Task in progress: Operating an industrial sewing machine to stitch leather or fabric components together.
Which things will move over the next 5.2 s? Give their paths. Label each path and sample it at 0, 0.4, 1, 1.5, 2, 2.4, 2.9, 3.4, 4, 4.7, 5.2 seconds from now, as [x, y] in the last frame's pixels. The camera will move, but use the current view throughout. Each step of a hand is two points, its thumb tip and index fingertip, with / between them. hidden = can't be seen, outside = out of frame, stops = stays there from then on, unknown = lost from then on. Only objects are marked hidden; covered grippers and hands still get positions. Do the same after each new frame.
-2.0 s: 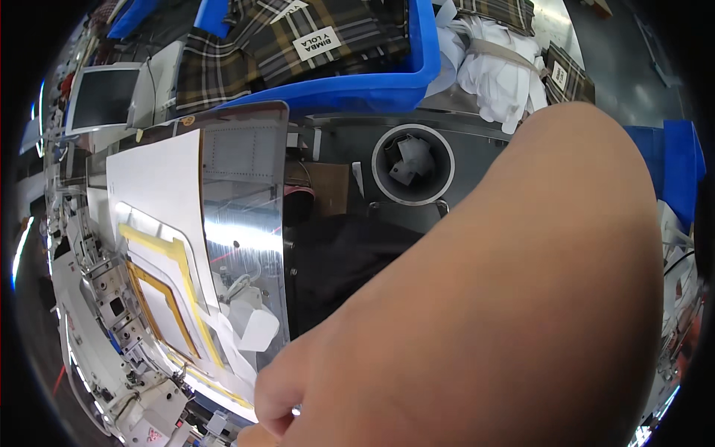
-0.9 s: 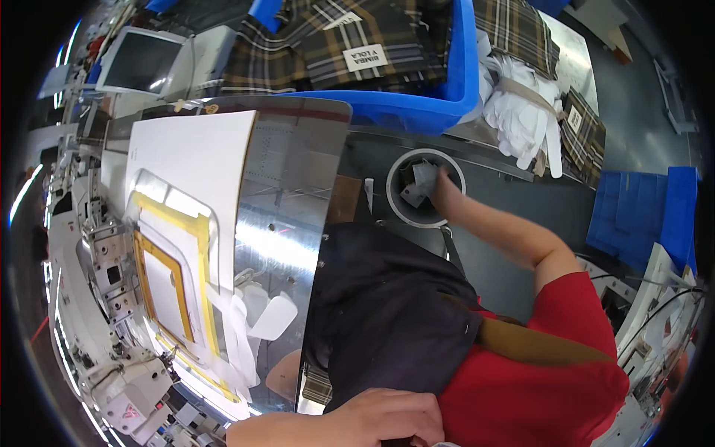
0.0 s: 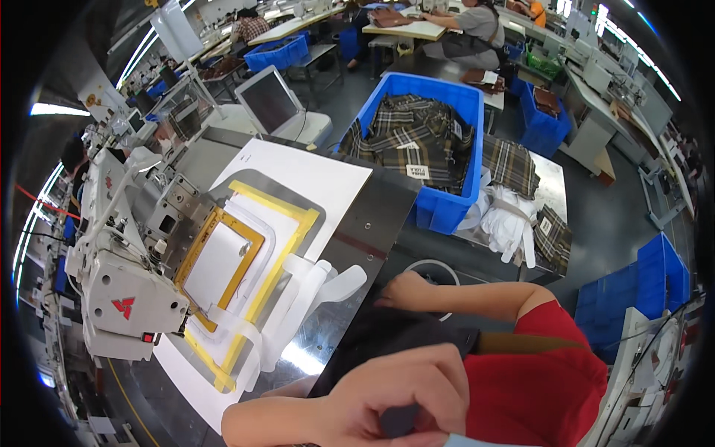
single white fabric strip: [240, 327] [240, 327] [240, 327] [254, 354] [231, 318] [229, 303] [231, 282] [227, 282] [215, 282] [215, 282] hidden
bunch of white fabric strips: [297, 302] [297, 302] [297, 302] [297, 302] [297, 302] [297, 302] [297, 302] [297, 302] [297, 302] [322, 282] [308, 342]
left hand: outside/[442, 434] outside outside [261, 372]/[255, 367] [234, 348]/[231, 350] [261, 333]/[230, 310] [260, 336]/[230, 312] [258, 336]/[229, 313] [266, 341]/[251, 323] [329, 322]/[315, 283] [296, 354]/[281, 312]
right hand: [377, 306]/[392, 299] [383, 330]/[394, 322] [411, 348]/[418, 332] [268, 337]/[260, 339] [232, 306]/[244, 290] [228, 302]/[238, 288] [247, 255]/[262, 242] [254, 261]/[263, 234] [242, 243]/[248, 236] [236, 263]/[230, 265] [248, 267]/[242, 268]

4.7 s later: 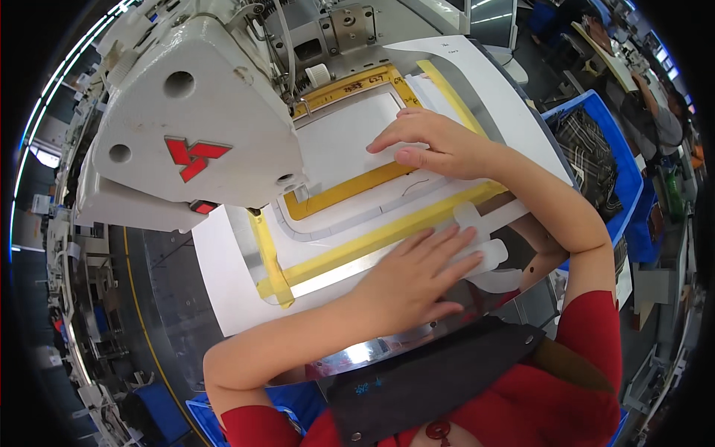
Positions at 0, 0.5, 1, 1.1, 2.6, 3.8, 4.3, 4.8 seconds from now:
bunch of white fabric strips: [475, 255] [405, 295] [383, 290] [366, 282] [410, 298] stops
left hand: [446, 293]/[471, 253] [380, 295]/[407, 251] [329, 286]/[336, 266] [307, 279]/[312, 255] [291, 323]/[287, 325] [284, 317]/[281, 317] [281, 321]/[277, 322] [229, 357]/[231, 355]
right hand: [395, 161]/[376, 152] [409, 176]/[397, 171] [446, 308]/[417, 300] [442, 305]/[414, 296] [419, 214]/[393, 185] [401, 216]/[395, 208] [406, 213]/[394, 209] [403, 243]/[383, 221]

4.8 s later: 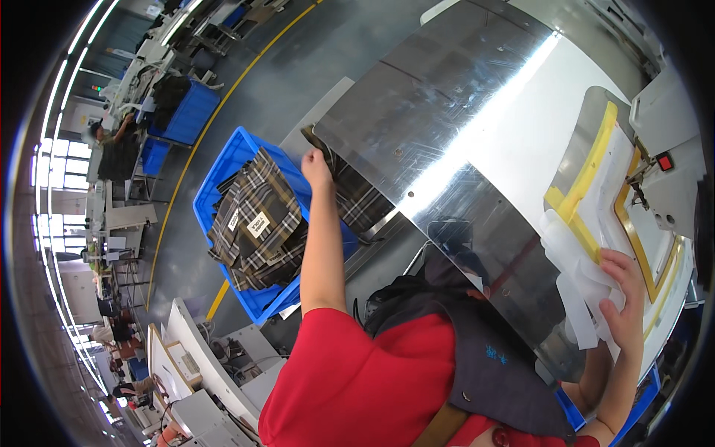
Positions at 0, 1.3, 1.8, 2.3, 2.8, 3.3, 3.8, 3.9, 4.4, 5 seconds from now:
plaid fabric panel: [352, 192] [488, 166] [517, 189] [586, 238] [584, 229] [603, 219] [636, 233] stops
left hand: [318, 147]/[321, 148] [558, 124]/[552, 102] [555, 120]/[568, 101] [552, 119]/[562, 105] [558, 116]/[565, 105] [551, 132]/[555, 128] [547, 264]/[582, 234] [545, 262]/[579, 234] [541, 262]/[577, 236] [542, 221]/[562, 209]
right hand: [601, 298]/[602, 269] [544, 227]/[537, 201] [577, 258]/[582, 235] [623, 320]/[626, 309] [654, 234]/[654, 233] [656, 281]/[658, 275] [600, 318]/[617, 304] [598, 317]/[616, 305] [597, 322]/[616, 309] [638, 374]/[641, 370]

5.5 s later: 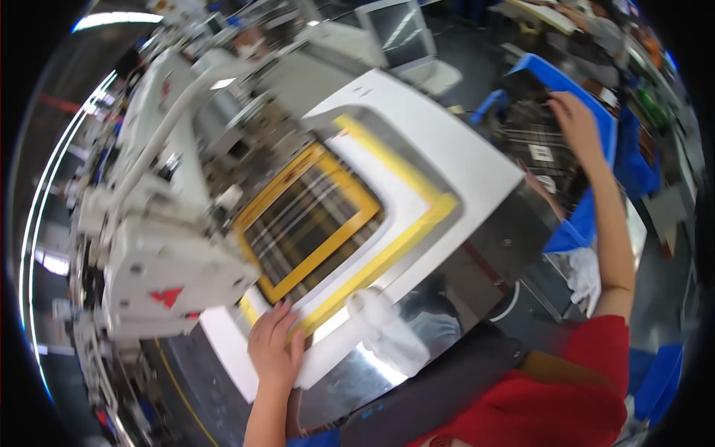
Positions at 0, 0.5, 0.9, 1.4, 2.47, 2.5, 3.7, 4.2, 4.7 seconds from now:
plaid pocket piece with white label: [536, 132] [346, 214] [308, 230] [314, 224] [315, 216] [315, 217] [309, 222] [319, 256] [327, 283]
left hand: [300, 328]/[294, 314] [256, 306]/[251, 295] [260, 258]/[255, 243] [271, 265]/[262, 244] [270, 263]/[263, 239] [270, 263]/[263, 239] [267, 265]/[259, 238] [256, 282]/[255, 268] [252, 299]/[242, 285]
right hand: [551, 104]/[551, 97] [315, 182]/[315, 174] [274, 211]/[273, 206] [285, 212]/[276, 206] [313, 283]/[293, 276] [313, 283]/[293, 276] [308, 281]/[297, 272] [291, 274]/[274, 258] [299, 297]/[278, 280]

